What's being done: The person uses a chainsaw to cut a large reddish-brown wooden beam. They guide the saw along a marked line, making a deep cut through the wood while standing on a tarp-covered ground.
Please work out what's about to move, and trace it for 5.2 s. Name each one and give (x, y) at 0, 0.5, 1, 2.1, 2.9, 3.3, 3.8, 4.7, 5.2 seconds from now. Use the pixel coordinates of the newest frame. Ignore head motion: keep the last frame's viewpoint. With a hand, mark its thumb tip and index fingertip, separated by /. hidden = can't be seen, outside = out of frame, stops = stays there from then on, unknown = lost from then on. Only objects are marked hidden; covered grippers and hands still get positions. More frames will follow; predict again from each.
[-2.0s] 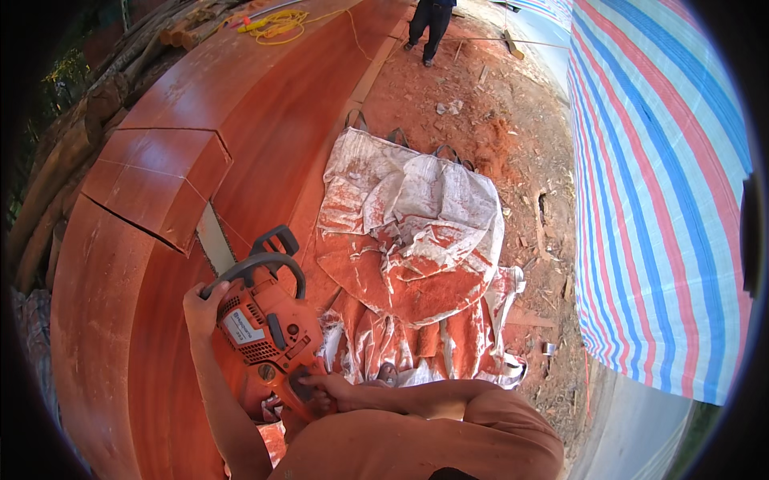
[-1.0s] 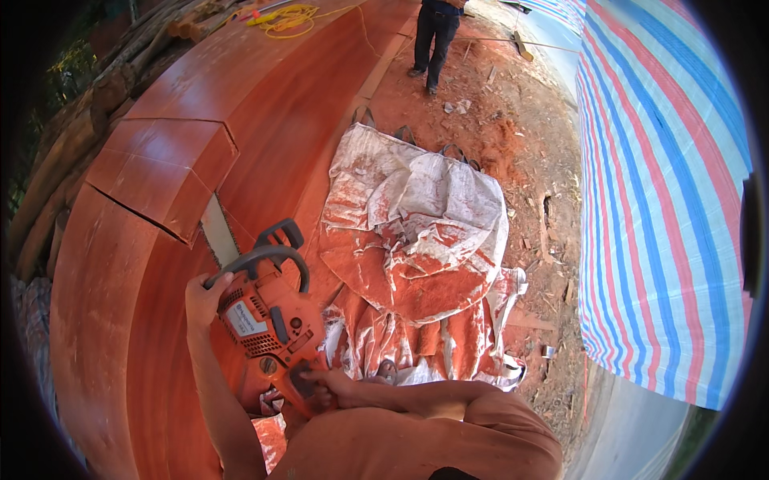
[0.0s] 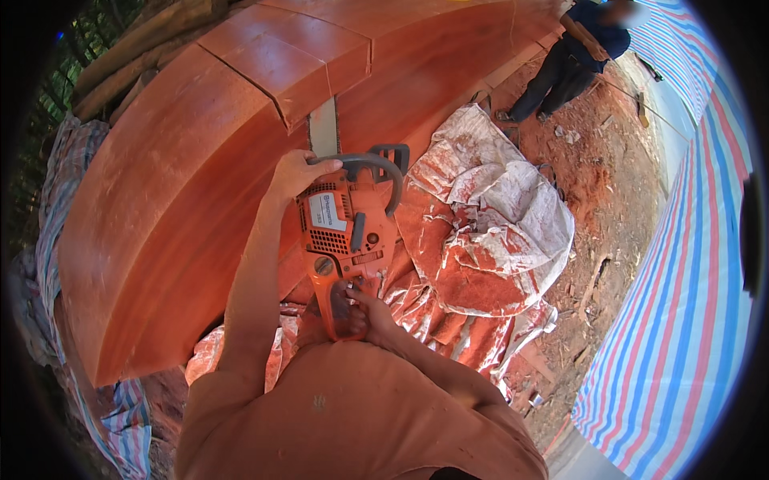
orange chainsaw: (344, 220) (343, 222) (339, 231) (339, 234) (342, 220) (338, 223) (341, 234) (339, 223) (341, 226)
left hand: (339, 166)/(320, 176) (339, 166)/(323, 173) (331, 176)/(315, 184) (331, 180)/(314, 190) (334, 165)/(313, 177) (328, 169)/(305, 184) (328, 178)/(306, 194) (327, 169)/(305, 183) (327, 173)/(304, 191)
right hand: (350, 291)/(352, 300) (351, 288)/(352, 299) (349, 298)/(357, 312) (352, 300)/(359, 315) (350, 287)/(363, 302) (350, 290)/(365, 303) (354, 299)/(369, 310) (350, 291)/(362, 301) (353, 294)/(367, 303)

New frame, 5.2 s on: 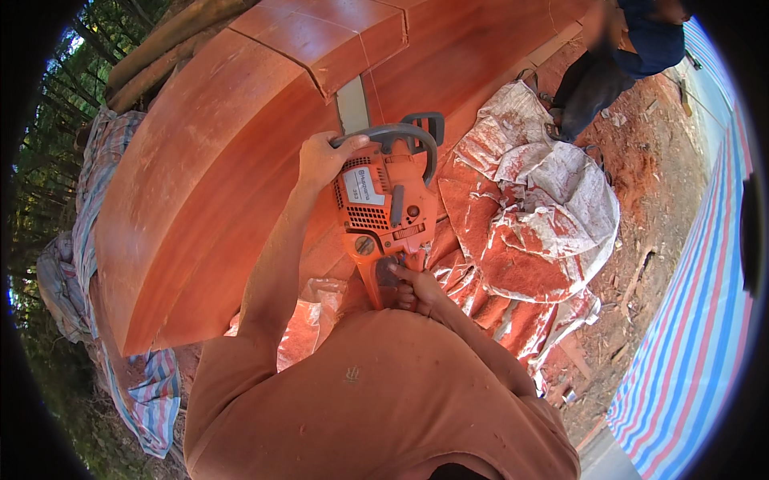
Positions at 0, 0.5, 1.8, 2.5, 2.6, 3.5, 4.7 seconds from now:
orange chainsaw: (381, 194) (382, 188) (378, 189) (379, 180) (379, 179) (381, 172) (385, 176)
left hand: (365, 140)/(343, 159) (368, 132)/(347, 149) (363, 133)/(340, 152) (366, 126)/(345, 141) (365, 124)/(344, 141) (368, 116)/(346, 134) (370, 122)/(347, 141)
right hand: (392, 266)/(405, 276) (391, 259)/(404, 267) (389, 261)/(398, 265) (388, 251)/(398, 256) (388, 249)/(399, 255) (390, 240)/(397, 246) (397, 249)/(394, 253)

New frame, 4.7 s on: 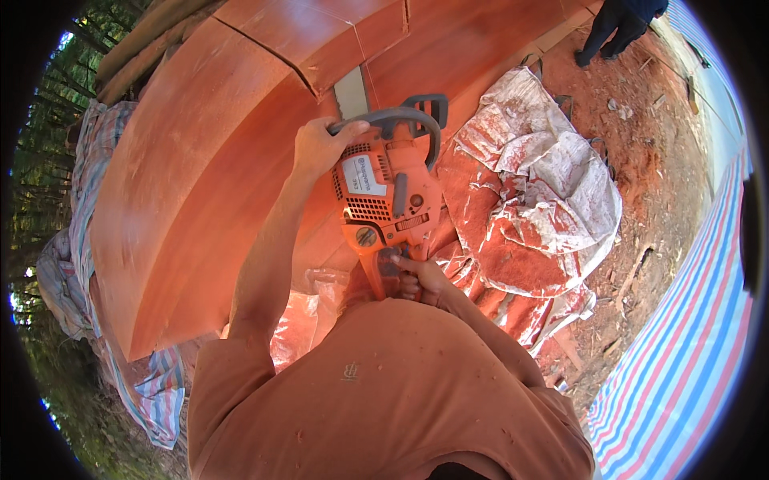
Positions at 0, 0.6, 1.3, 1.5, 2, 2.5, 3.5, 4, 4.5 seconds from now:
orange chainsaw: (382, 184) (385, 177) (388, 169) (389, 168) (390, 167) (402, 165) (430, 150) (439, 143) (442, 137)
left hand: (366, 126)/(341, 144) (370, 115)/(342, 137) (371, 110)/(346, 129) (371, 110)/(348, 129) (370, 109)/(345, 131) (379, 109)/(355, 132) (396, 101)/(378, 124) (402, 94)/(387, 118) (406, 88)/(391, 113)
right hand: (394, 257)/(391, 260) (398, 248)/(399, 253) (403, 240)/(410, 246) (405, 239)/(409, 243) (408, 237)/(416, 243) (422, 235)/(428, 239) (461, 213)/(470, 221) (473, 204)/(473, 209) (480, 195)/(481, 200)

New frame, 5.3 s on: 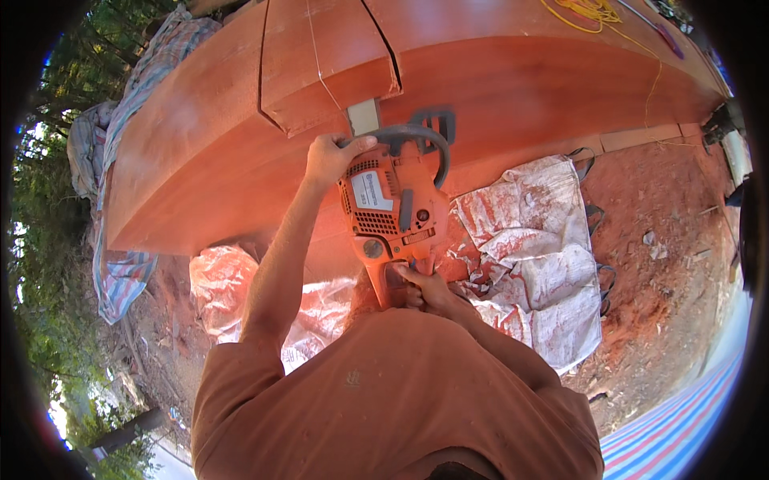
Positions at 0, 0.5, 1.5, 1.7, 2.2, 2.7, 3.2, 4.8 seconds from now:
orange chainsaw: (388, 198) (384, 197) (385, 235) (384, 239) (387, 249) (385, 224) (389, 235) (415, 232)
left hand: (372, 141)/(354, 157) (371, 141)/(353, 156) (364, 177)/(343, 196) (363, 182)/(342, 202) (363, 193)/(344, 213) (365, 167)/(344, 187) (364, 181)/(344, 197) (387, 182)/(364, 196)
right hand: (401, 267)/(413, 280) (394, 268)/(403, 282) (400, 304)/(421, 319) (401, 306)/(420, 322) (406, 317)/(423, 329) (400, 297)/(419, 311) (407, 304)/(421, 317) (443, 299)/(453, 307)

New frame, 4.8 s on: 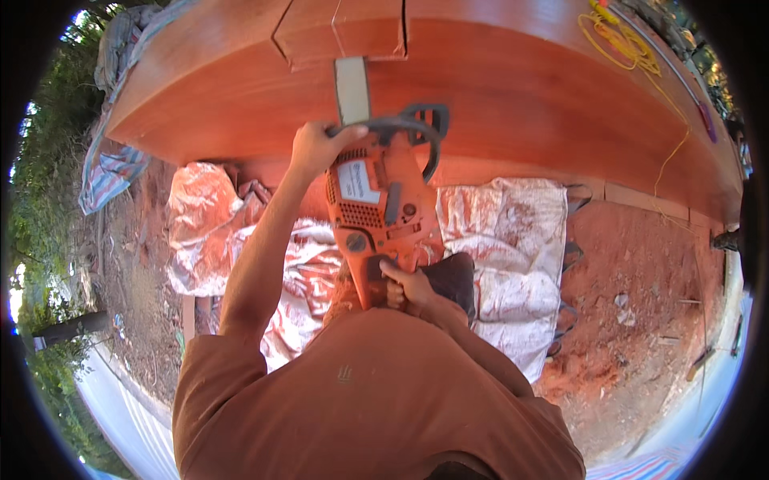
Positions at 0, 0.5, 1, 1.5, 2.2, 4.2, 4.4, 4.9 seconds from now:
orange chainsaw: (376, 190) (378, 188) (380, 170) (381, 188) (381, 171) (373, 173) (373, 170) (372, 167)
left hand: (363, 133)/(340, 143) (360, 132)/(337, 147) (366, 116)/(340, 132) (360, 133)/(337, 151) (360, 112)/(339, 132) (351, 116)/(332, 135) (352, 110)/(332, 129) (352, 106)/(332, 127)
right hand: (383, 266)/(391, 279) (384, 259)/(392, 271) (384, 244)/(392, 256) (392, 262)/(403, 271) (390, 246)/(398, 254) (382, 250)/(393, 259) (380, 245)/(393, 254) (377, 243)/(385, 249)

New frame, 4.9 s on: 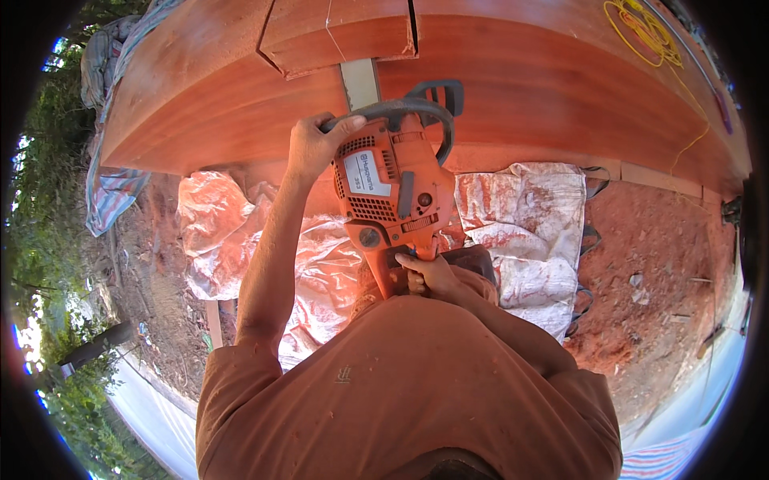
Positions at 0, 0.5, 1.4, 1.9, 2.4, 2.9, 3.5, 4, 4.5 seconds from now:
orange chainsaw: (388, 181) (386, 176) (381, 176) (386, 203) (385, 176) (383, 170) (379, 164) (377, 163) (378, 198)
left hand: (360, 119)/(340, 140) (359, 113)/(339, 133) (358, 116)/(336, 137) (360, 141)/(338, 160) (362, 111)/(339, 132) (357, 105)/(336, 127) (356, 100)/(334, 121) (359, 101)/(338, 120) (354, 137)/(334, 155)
right hand: (399, 257)/(408, 262) (397, 251)/(405, 258) (391, 254)/(409, 268) (399, 276)/(414, 289) (396, 251)/(410, 262) (394, 246)/(402, 253) (390, 238)/(398, 247) (388, 235)/(399, 252) (391, 270)/(408, 284)

